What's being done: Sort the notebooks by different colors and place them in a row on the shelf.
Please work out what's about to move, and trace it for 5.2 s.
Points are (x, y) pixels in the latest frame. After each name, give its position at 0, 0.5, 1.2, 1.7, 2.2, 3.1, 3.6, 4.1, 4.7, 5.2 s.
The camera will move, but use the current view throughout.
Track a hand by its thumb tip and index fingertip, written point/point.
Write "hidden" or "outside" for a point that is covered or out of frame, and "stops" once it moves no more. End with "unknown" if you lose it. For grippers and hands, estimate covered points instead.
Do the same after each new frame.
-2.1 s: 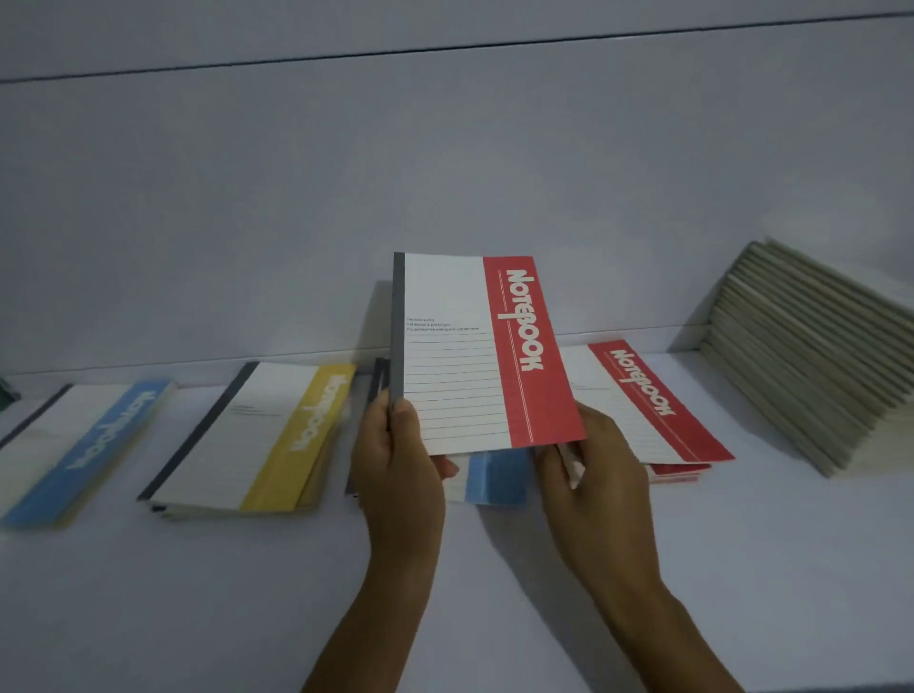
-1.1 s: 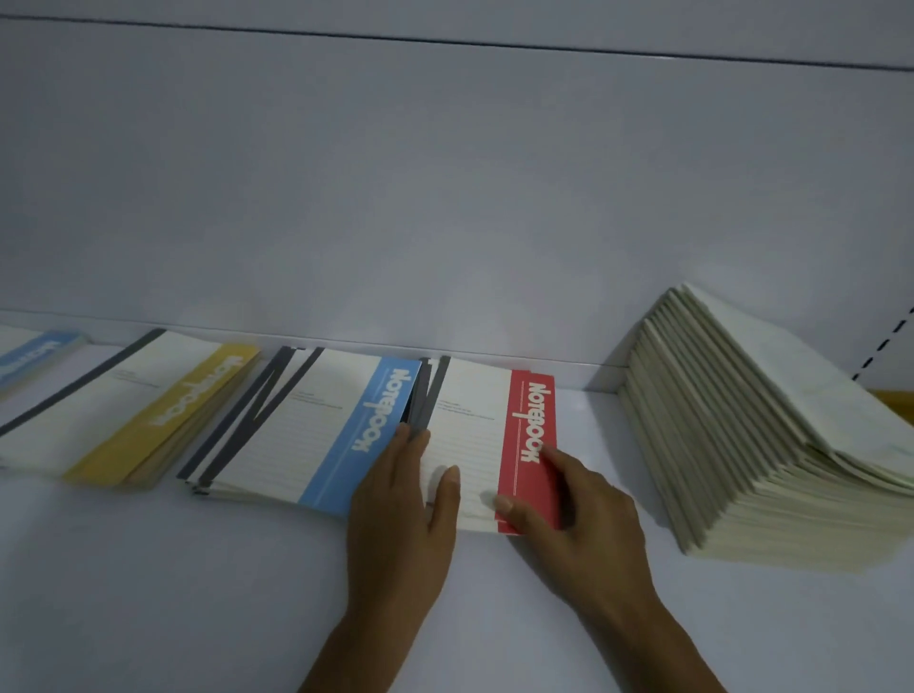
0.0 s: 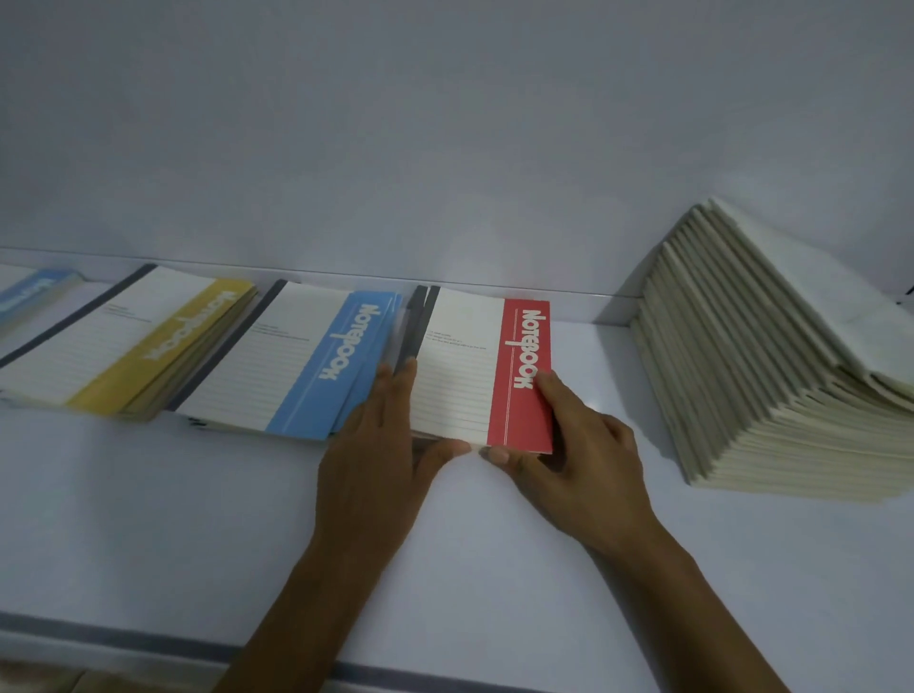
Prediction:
blue and white notebook: (21, 291) (21, 291) (21, 291) (21, 291) (22, 331) (29, 368) outside (75, 472) (302, 390) (337, 348)
yellow and white notebook: hidden hidden hidden hidden hidden outside outside outside (78, 334) (98, 347)
left hand: (464, 438)/(407, 356) (465, 427)/(406, 348) outside outside outside outside outside outside outside (29, 405)/(86, 388)
right hand: (489, 448)/(522, 378) (478, 445)/(517, 373) outside outside outside/(20, 306) outside outside outside (158, 447)/(223, 434) (199, 388)/(272, 372)

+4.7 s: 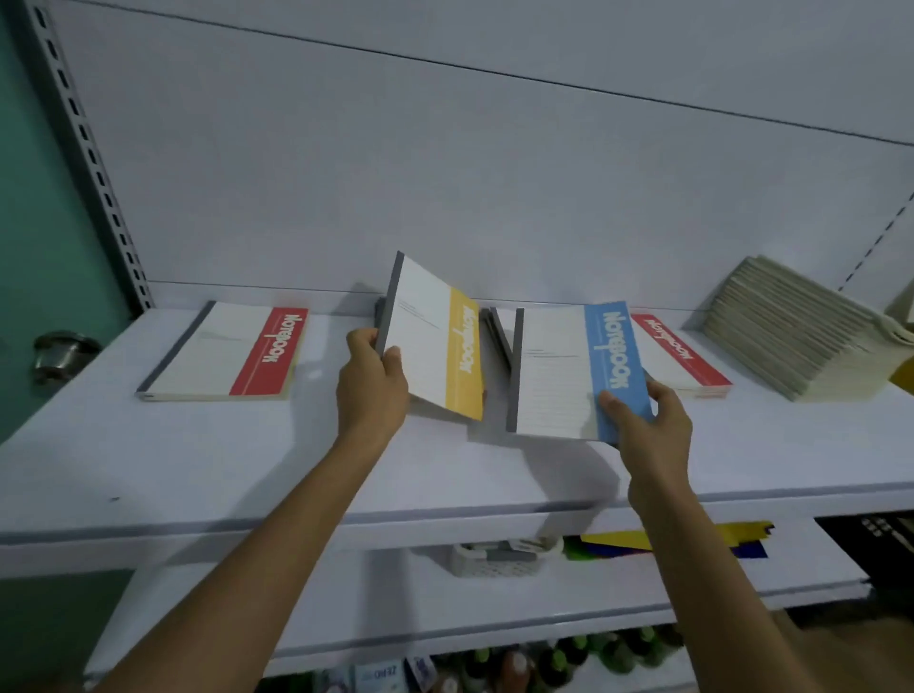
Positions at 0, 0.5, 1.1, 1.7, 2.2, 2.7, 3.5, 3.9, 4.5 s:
blue and white notebook: (574, 372) (549, 350) stops
red and white notebook: (228, 350) (228, 350) (228, 350) (228, 350) (228, 350) (228, 350) (237, 348) (279, 349) (254, 348)
blue and white notebook: hidden hidden hidden hidden hidden hidden hidden (194, 350) (172, 337)
left hand: (390, 347)/(380, 336) (450, 384)/(449, 377) (464, 378)/(444, 369) (458, 387)/(452, 366) (416, 434)/(405, 398) (204, 423)/(192, 390) (166, 368)/(159, 349) (179, 370)/(168, 356) (147, 372)/(144, 343)
right hand: (604, 385)/(635, 374) (536, 369)/(549, 362) (523, 384)/(536, 360) (522, 380)/(536, 359) (478, 427)/(475, 416) (262, 407)/(284, 386) (264, 373)/(295, 358) (326, 361)/(358, 339) (281, 364)/(316, 355)

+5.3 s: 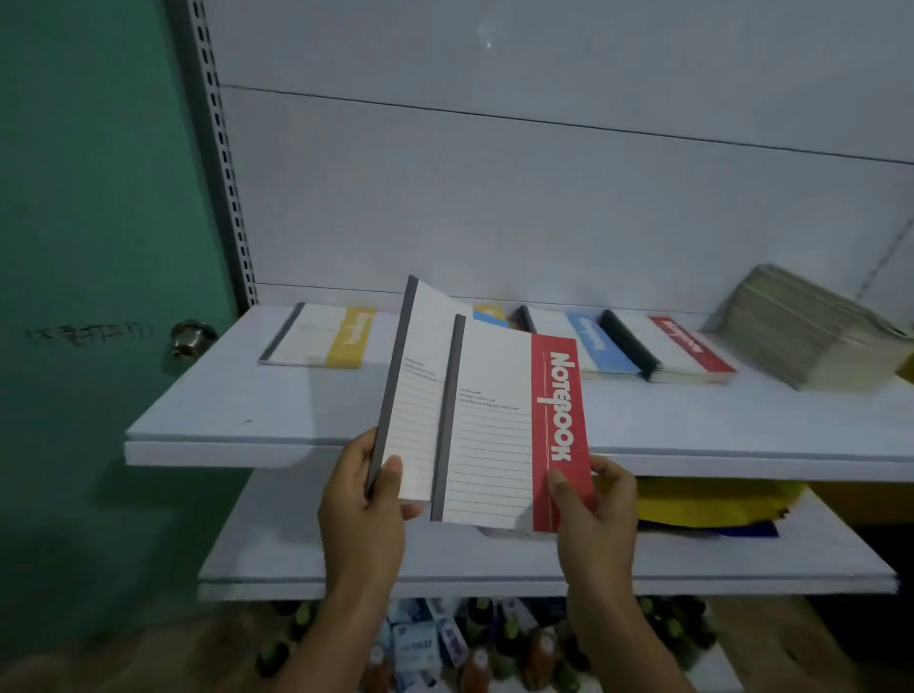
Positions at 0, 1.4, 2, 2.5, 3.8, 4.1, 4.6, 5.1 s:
red and white notebook: (514, 426) (678, 343) (668, 344) (662, 347) hidden hidden hidden (674, 343)
blue and white notebook: (426, 393) (588, 345) (578, 339) stops
yellow and white notebook: (321, 334) (321, 334) (321, 334) (321, 334) (321, 334) (321, 334) (334, 301) (357, 321)
left hand: (390, 452)/(398, 426) (632, 370)/(620, 364) (639, 369)/(608, 358) (637, 370)/(609, 364) (293, 346)/(271, 331) (292, 336)/(276, 315) (274, 314)/(278, 312) (291, 348)/(265, 337)
right hand: (556, 461)/(580, 455) (714, 331)/(723, 329) (700, 345)/(704, 340) (693, 351)/(701, 346) (333, 351)/(375, 340) (328, 357)/(357, 353) (335, 329)/(342, 331) (371, 336)/(368, 325)

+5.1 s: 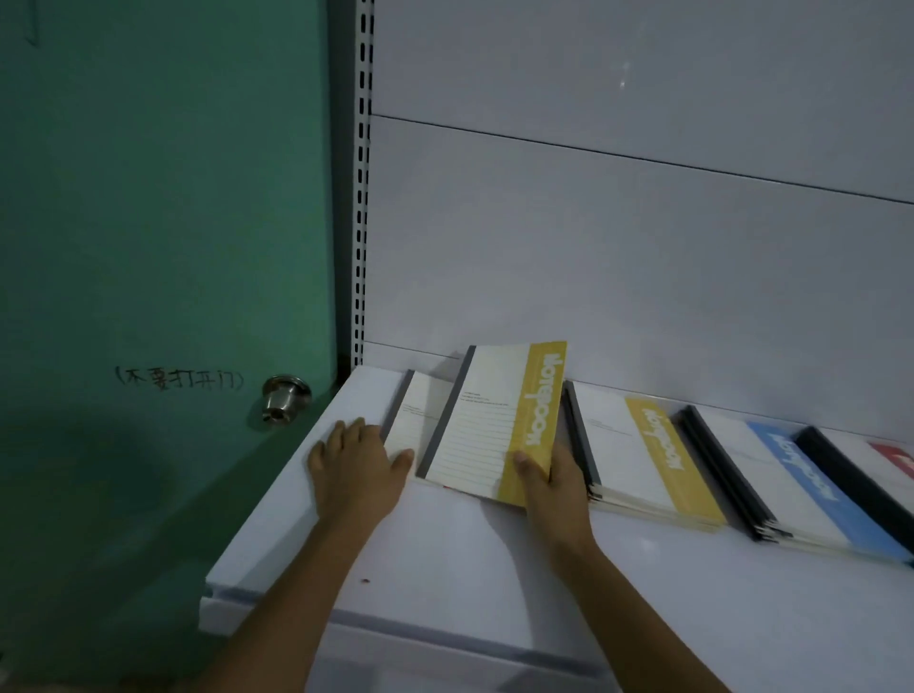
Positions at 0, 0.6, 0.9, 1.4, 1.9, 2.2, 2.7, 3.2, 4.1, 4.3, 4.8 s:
yellow and white notebook: (496, 421) (649, 517) (800, 650) (781, 624) (649, 447) (634, 448) (652, 452) stops
red and white notebook: (418, 417) (541, 487) (714, 584) (699, 568) (578, 406) (568, 416) (645, 433) outside outside outside outside
stack of red notebooks: (874, 486) (874, 486) (874, 486) (874, 486) (874, 486) (874, 486) (874, 486) (874, 486) (874, 486) (874, 486) (904, 512)
left hand: (406, 444)/(373, 420) (488, 562)/(454, 514) (605, 654)/(571, 601) (611, 617)/(588, 579) (530, 456)/(519, 429) (521, 467)/(519, 443) (574, 475)/(572, 453) outside outside outside/(900, 508) outside/(893, 525)
right hand: (519, 453)/(518, 436) (712, 575)/(721, 549) outside outside/(870, 661) (695, 464)/(693, 457) (681, 472)/(687, 461) (732, 483)/(717, 466) outside outside outside outside

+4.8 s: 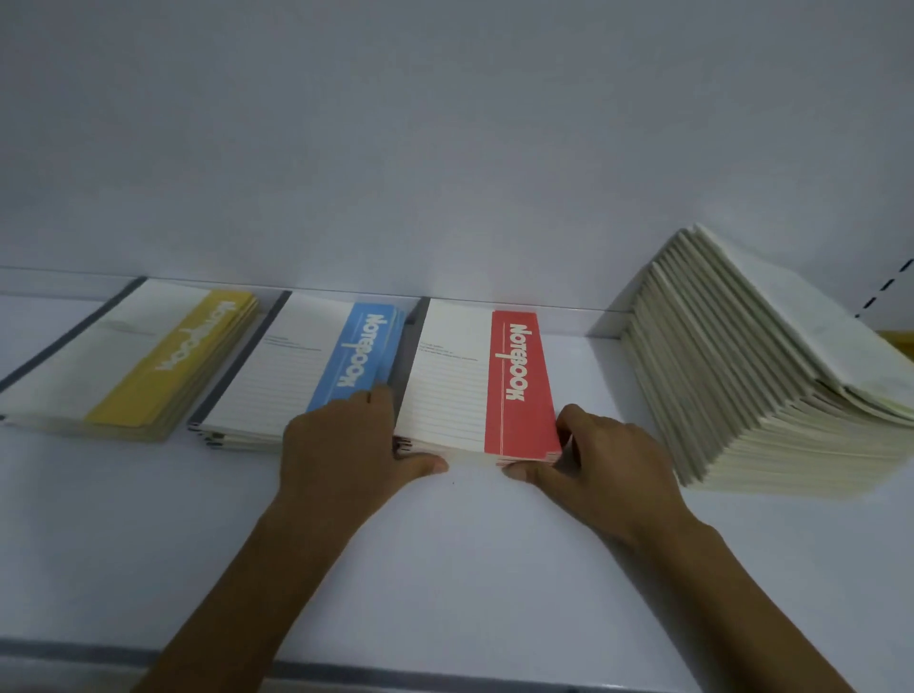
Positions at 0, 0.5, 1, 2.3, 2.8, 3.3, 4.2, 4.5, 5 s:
left hand: (455, 459)/(388, 407) (456, 446)/(397, 417) (449, 449)/(390, 447) (410, 429)/(399, 432) (424, 444)/(400, 397) (422, 445)/(398, 437) (415, 436)/(398, 439) stops
right hand: (508, 469)/(551, 441) (515, 463)/(550, 435) (515, 467)/(554, 444) (513, 453)/(550, 446) (504, 473)/(551, 452) (514, 462)/(553, 449) (512, 463)/(557, 438) (507, 467)/(557, 445) (522, 452)/(553, 442)

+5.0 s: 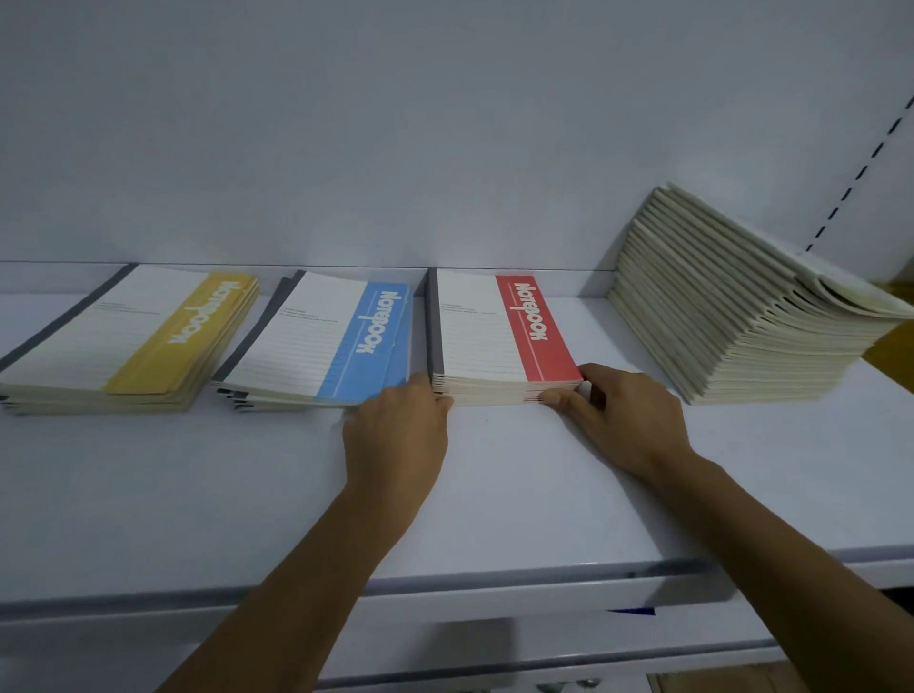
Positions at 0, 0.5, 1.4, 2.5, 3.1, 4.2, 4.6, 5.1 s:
left hand: (444, 383)/(424, 388) (444, 386)/(424, 383) (323, 424)/(308, 438) (263, 391)/(231, 391) (260, 385)/(231, 393) (247, 389)/(234, 394) (244, 382)/(231, 388) (258, 391)/(234, 389)
right hand: (546, 385)/(569, 382) (551, 386)/(569, 381) (411, 420)/(445, 385) (355, 390)/(398, 402) (375, 392)/(400, 389) (384, 386)/(408, 379) (375, 381)/(410, 385) (388, 393)/(406, 403)

